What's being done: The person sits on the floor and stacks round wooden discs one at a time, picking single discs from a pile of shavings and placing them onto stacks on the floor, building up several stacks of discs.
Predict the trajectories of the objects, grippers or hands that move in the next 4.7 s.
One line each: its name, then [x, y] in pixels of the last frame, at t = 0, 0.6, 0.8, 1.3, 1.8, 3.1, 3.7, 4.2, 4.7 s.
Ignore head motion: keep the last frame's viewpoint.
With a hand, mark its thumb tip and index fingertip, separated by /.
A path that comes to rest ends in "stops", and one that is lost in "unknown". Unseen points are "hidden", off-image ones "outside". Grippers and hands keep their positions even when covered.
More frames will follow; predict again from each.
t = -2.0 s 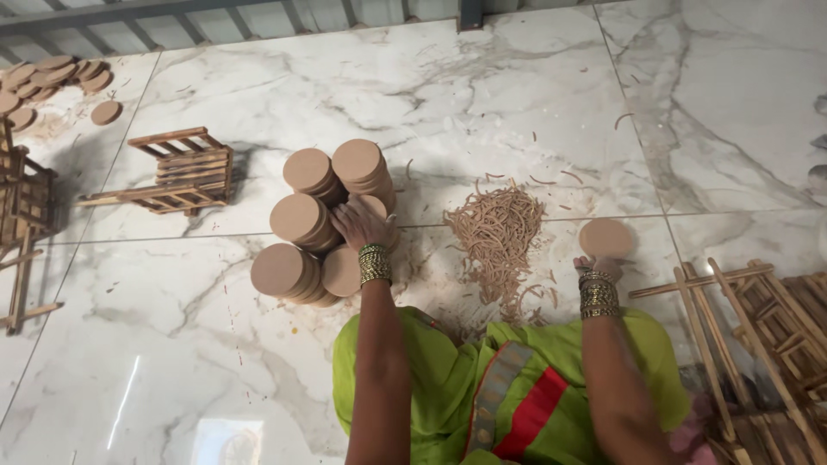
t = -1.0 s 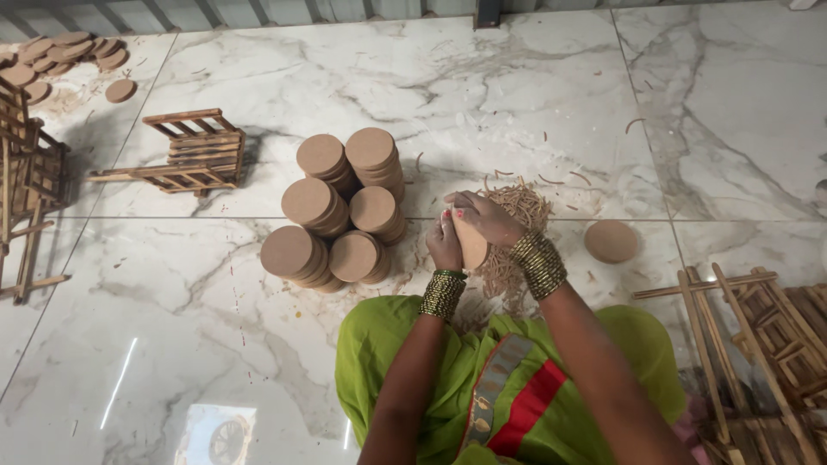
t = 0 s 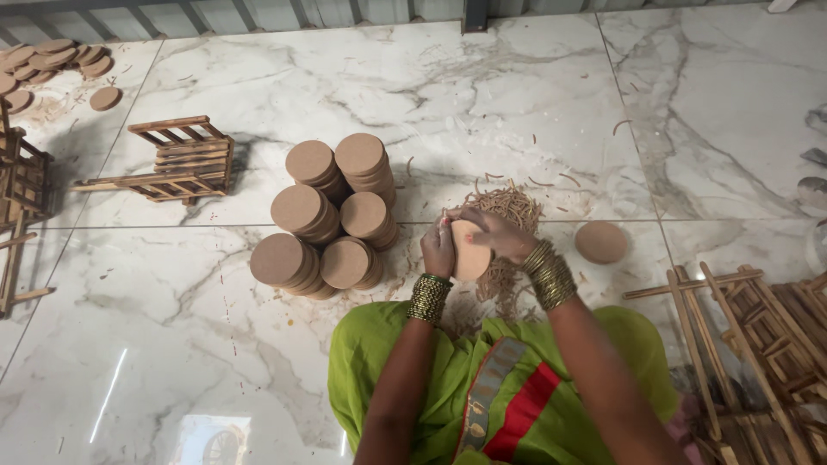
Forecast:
round wooden disc: [469, 251] [507, 277] [591, 263] [611, 267] stops
round wooden disc: [363, 214] [363, 214] [363, 214] [363, 214] [383, 239] [469, 278] [431, 272] [498, 296] [495, 261]
small dark scraping tool: hidden hidden hidden hidden hidden [451, 238] [465, 252] [476, 263] hidden
left hand: [442, 215]/[447, 212] [457, 245]/[462, 244] [445, 246]/[452, 242] [437, 249]/[440, 243] [406, 234]/[366, 208] [445, 233]/[453, 224] [399, 236]/[416, 236] [465, 250]/[469, 244] [451, 236]/[451, 229]
right hand: [464, 233]/[451, 210] [515, 258]/[512, 241] [596, 248]/[599, 246] [605, 272]/[617, 271] [608, 265]/[622, 270] [435, 250]/[427, 226] [457, 290]/[455, 267] [473, 273]/[471, 252] [512, 261]/[518, 243]

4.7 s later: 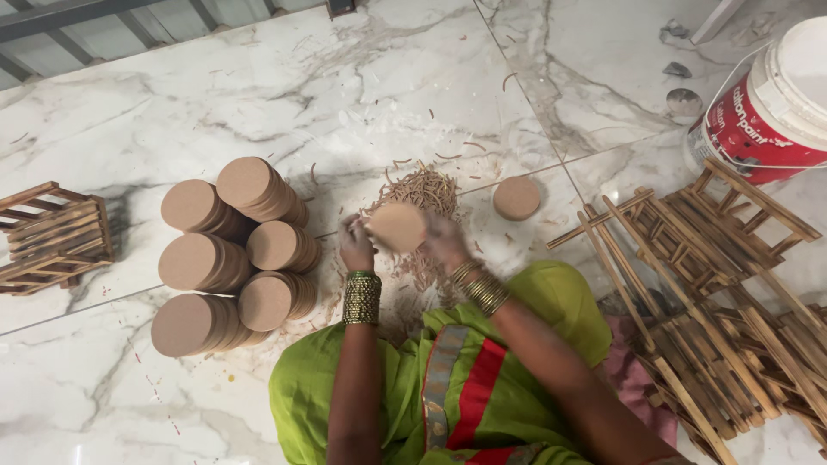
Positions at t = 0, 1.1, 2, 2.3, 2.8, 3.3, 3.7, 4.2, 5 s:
round wooden disc: [397, 227] [514, 197] [511, 202] [511, 202] [511, 202] [511, 202] [511, 202] [511, 202] hidden
round wooden disc: [271, 245] [270, 245] [375, 236] [370, 234] [377, 237] [352, 231] [368, 229] [356, 227] [519, 195]
left hand: [349, 215]/[348, 207] [281, 203]/[279, 203] [316, 238]/[341, 199] [322, 233]/[347, 196] [329, 229]/[351, 195] [330, 219]/[346, 198] [321, 233]/[349, 192] [324, 222]/[340, 197] [319, 229]/[268, 210]
right hand: [418, 222]/[421, 202] [524, 168]/[532, 168] [332, 262]/[321, 221] [339, 258]/[332, 214] [332, 252]/[320, 212] [359, 236]/[344, 212] [345, 252]/[331, 219] [361, 254]/[352, 226] [508, 184]/[511, 170]

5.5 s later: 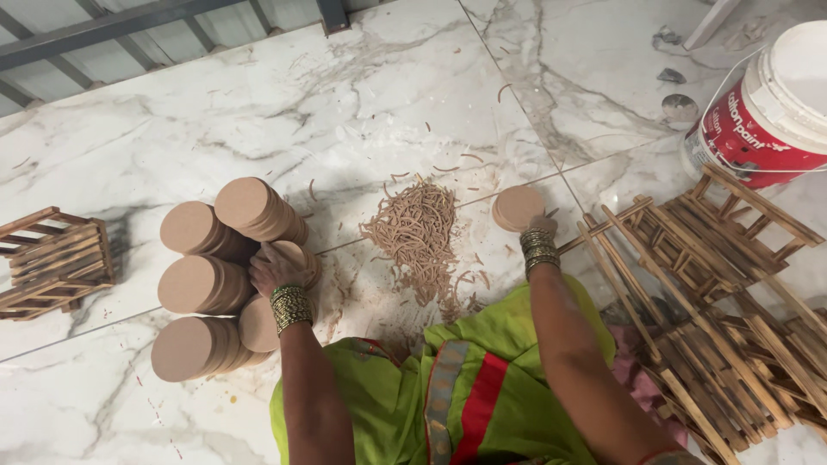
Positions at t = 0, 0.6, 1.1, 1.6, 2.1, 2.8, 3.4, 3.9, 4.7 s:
round wooden disc: [289, 257] [341, 245] [373, 256] [361, 253] [378, 250] [507, 206] stops
small dark scraping tool: hidden hidden hidden hidden hidden hidden [548, 192] [520, 193] [474, 194]
left hand: [314, 264]/[253, 228] [315, 227]/[338, 218] [342, 232]/[352, 228] [337, 228]/[363, 228] [352, 229]/[368, 227] [315, 240]/[325, 240] [325, 244]/[328, 241] [333, 243]/[331, 240] [313, 226]/[251, 226]
right hand: [538, 206]/[543, 214] [497, 173]/[509, 158] [362, 241]/[361, 218] [356, 269]/[363, 229] [388, 232]/[384, 210] [509, 190]/[523, 182] [532, 197]/[544, 180] [493, 185]/[489, 165] [463, 195]/[463, 169]

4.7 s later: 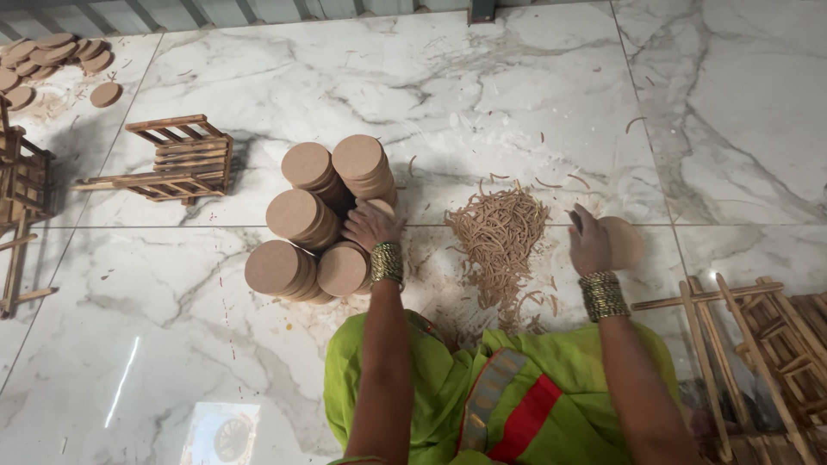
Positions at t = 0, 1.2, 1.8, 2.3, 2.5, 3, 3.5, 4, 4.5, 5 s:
round wooden disc: [376, 213] [447, 243] [445, 249] [642, 245] [635, 250] [621, 239] stops
round wooden disc: hidden [367, 225] [367, 225] [367, 225] [367, 225] [373, 216] [434, 234] [479, 254] [474, 253] [489, 272]
small dark scraping tool: [576, 221] [437, 223] hidden hidden hidden hidden hidden hidden hidden [483, 234]
left hand: [409, 202]/[357, 185] [427, 218]/[446, 193] [403, 220]/[429, 228] [399, 209]/[377, 202] [379, 198]/[356, 183] [404, 226]/[349, 191] [408, 198]/[431, 216] [440, 215]/[459, 225] [437, 215]/[453, 223] [461, 220]/[472, 231]
right hand: [564, 218]/[573, 192] [428, 231]/[428, 195] [456, 252]/[455, 226] [660, 239]/[678, 223] [644, 252]/[643, 249] [649, 244]/[654, 254] [496, 226]/[509, 204] [444, 232]/[441, 212] [475, 238]/[467, 214] [469, 242]/[466, 226]

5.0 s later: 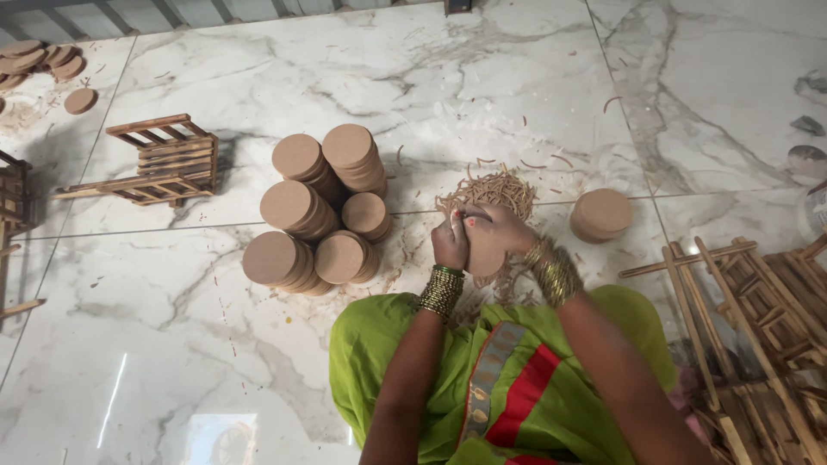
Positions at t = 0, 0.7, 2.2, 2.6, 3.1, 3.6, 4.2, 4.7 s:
round wooden disc: [483, 248] [522, 207] [610, 211] stops
round wooden disc: [363, 212] [363, 212] [437, 211] [456, 223] [471, 230] [466, 229] [460, 229] [481, 246]
left hand: [453, 202]/[464, 213] [438, 203]/[434, 199] [411, 186]/[422, 189] [432, 194]/[443, 201] [441, 193]/[456, 201] [436, 200]/[456, 213] [438, 199]/[450, 212] [409, 202]/[431, 219]
right hand: [463, 223]/[458, 207] [535, 207]/[541, 194] [441, 231]/[438, 206] [442, 207]/[439, 193] [466, 213]/[463, 180] [459, 217]/[460, 196] [476, 223]/[472, 197] [489, 230]/[485, 208]

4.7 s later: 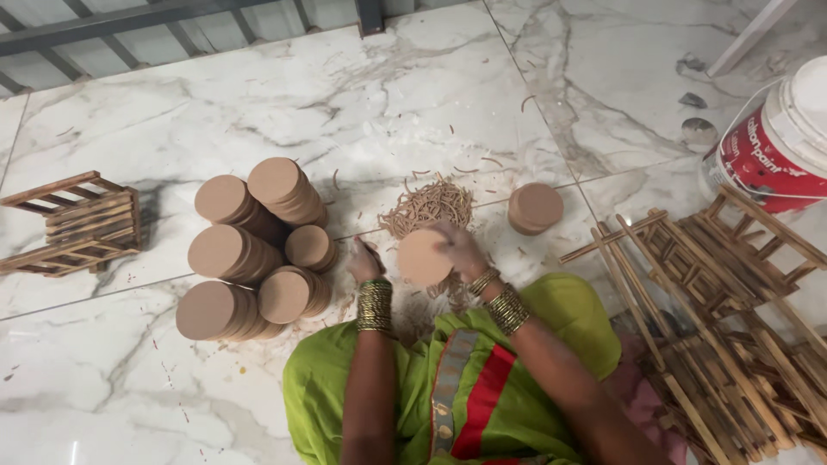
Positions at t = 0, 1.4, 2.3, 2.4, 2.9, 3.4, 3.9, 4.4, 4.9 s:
round wooden disc: [424, 257] [537, 202] [537, 202] [537, 202] [537, 202] [537, 202] [537, 202] hidden hidden
round wooden disc: [306, 245] [372, 220] [373, 238] [384, 235] [388, 232] [389, 230] [397, 242] [527, 205] [544, 204]
small dark scraping tool: hidden hidden [380, 247] [381, 246] [385, 242] [389, 237] [402, 225] [494, 214] [577, 204]
left hand: [350, 225]/[375, 239] [379, 205]/[361, 192] [370, 214]/[381, 213] [366, 211]/[382, 211] [379, 209]/[398, 210] [374, 214]/[397, 216] [376, 215]/[390, 218] [321, 219]/[324, 220] [323, 226]/[275, 220]
right hand: [430, 241]/[422, 220] [466, 191]/[471, 176] [369, 250]/[372, 215] [373, 246]/[373, 216] [376, 250]/[377, 208] [392, 241]/[388, 209] [404, 233]/[394, 205] [532, 192]/[539, 174] [555, 191]/[578, 178]

